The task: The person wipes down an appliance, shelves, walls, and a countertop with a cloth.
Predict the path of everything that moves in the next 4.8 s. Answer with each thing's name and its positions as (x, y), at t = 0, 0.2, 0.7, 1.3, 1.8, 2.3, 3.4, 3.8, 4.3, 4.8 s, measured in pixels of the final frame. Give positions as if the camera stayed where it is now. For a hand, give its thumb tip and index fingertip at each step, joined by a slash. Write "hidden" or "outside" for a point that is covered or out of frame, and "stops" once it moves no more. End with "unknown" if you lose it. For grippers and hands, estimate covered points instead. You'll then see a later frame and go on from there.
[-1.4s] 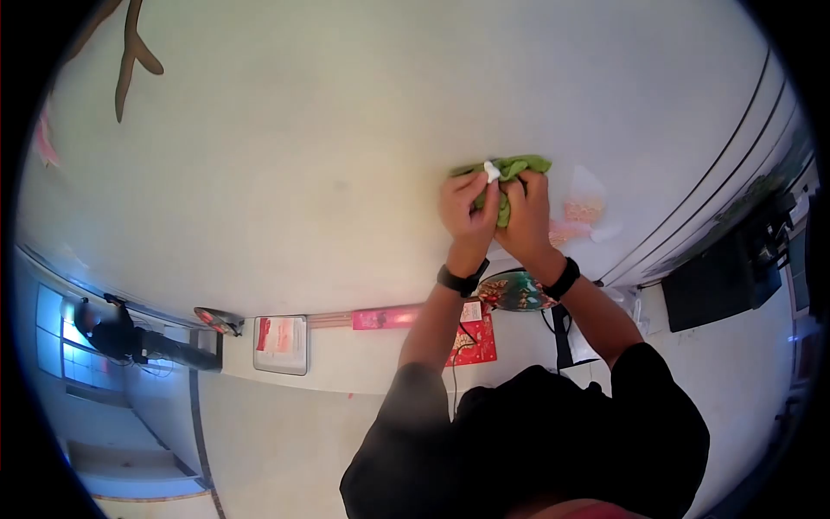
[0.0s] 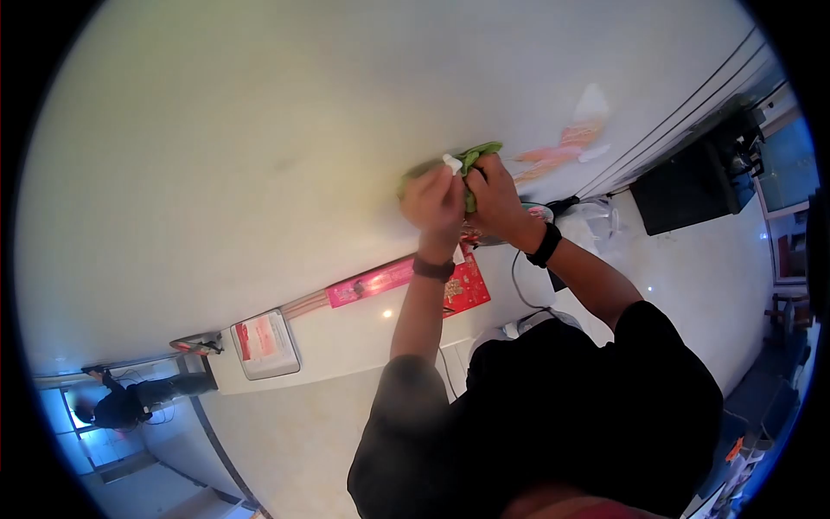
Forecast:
green cleaning cloth: (467, 166) (505, 156) (617, 115) (692, 114) (734, 89) (709, 106) (681, 165) (617, 264) (526, 294) (536, 275)
left hand: (457, 171)/(449, 165) (494, 164)/(491, 157) (615, 115)/(617, 110) (694, 113)/(699, 108) (735, 84)/(742, 83) (712, 103)/(717, 99) (690, 168)/(692, 164) (626, 264)/(625, 259) (523, 293)/(519, 290) (531, 273)/(529, 270)
right hand: (460, 193)/(466, 181) (494, 186)/(501, 168) (594, 138)/(605, 117) (676, 125)/(685, 111) (721, 98)/(729, 85) (697, 118)/(706, 104) (674, 182)/(678, 167) (615, 282)/(617, 266) (526, 308)/(524, 297) (534, 290)/(535, 278)

